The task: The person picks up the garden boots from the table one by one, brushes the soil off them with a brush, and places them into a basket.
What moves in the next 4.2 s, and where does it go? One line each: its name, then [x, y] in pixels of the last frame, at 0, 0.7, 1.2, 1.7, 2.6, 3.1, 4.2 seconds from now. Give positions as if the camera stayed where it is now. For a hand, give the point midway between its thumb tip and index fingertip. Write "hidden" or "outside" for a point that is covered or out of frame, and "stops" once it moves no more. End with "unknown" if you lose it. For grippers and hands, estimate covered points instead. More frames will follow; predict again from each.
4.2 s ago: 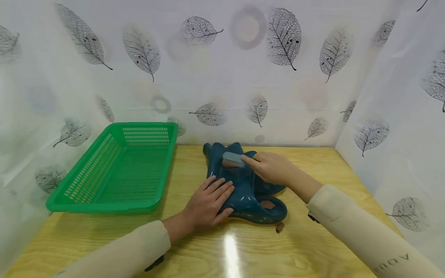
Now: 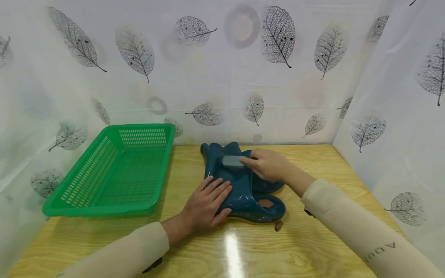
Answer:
gray-blue scrubbing brush: [238, 161] [238, 160] [238, 158] [244, 159] [246, 155] [249, 157] [253, 154]
right hand: [243, 164] [244, 164] [246, 162] [250, 162] [252, 159] [256, 161] [258, 157]

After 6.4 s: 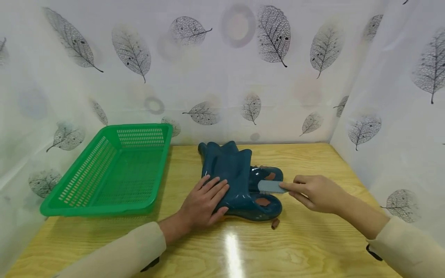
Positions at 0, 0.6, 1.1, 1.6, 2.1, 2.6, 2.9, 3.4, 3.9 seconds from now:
gray-blue scrubbing brush: [275, 187] [278, 190] stops
right hand: [284, 190] [286, 194] [289, 195] stops

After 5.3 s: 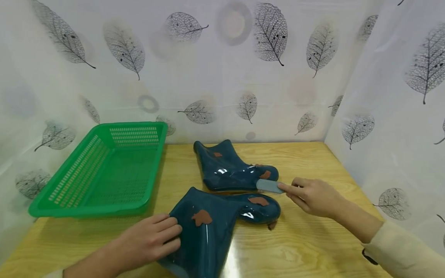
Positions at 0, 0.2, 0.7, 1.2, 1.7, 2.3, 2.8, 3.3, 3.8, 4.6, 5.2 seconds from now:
gray-blue scrubbing brush: [274, 186] [269, 188] [266, 195] [265, 194] [267, 192] [265, 193] [265, 193] [266, 193] [266, 192] [275, 196] [277, 194]
left hand: [176, 244] [175, 240] [176, 233] stops
right hand: [283, 193] [278, 194] [276, 200] [276, 197] [279, 197] [277, 197] [277, 196] [277, 196] [277, 195] [285, 200] [287, 199]

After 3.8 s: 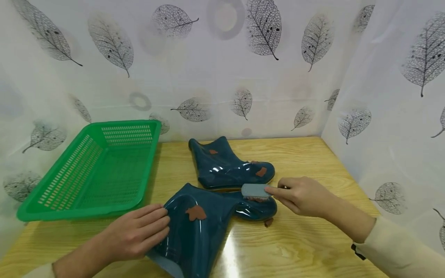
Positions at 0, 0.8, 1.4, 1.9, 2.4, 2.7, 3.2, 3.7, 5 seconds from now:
gray-blue scrubbing brush: [260, 191] [270, 195] [271, 193] [271, 194] [271, 194] [270, 191] [273, 191] [280, 191] [275, 192]
right hand: [271, 193] [280, 198] [282, 198] [283, 199] [282, 199] [283, 197] [286, 198] [292, 199] [287, 197]

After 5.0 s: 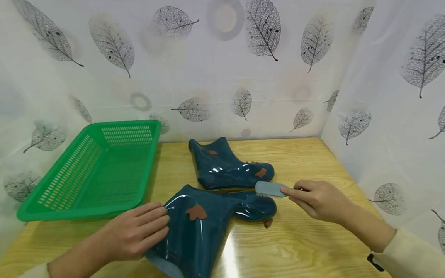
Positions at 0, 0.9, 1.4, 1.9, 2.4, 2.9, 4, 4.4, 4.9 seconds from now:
gray-blue scrubbing brush: [275, 190] [242, 190] [213, 200] [217, 194] [216, 198] [212, 202] [216, 196] [223, 182] [223, 187]
left hand: [166, 234] [166, 227] [167, 220] [165, 221] stops
right hand: [287, 196] [254, 197] [226, 206] [228, 200] [228, 203] [226, 204] [229, 198] [234, 190] [232, 193]

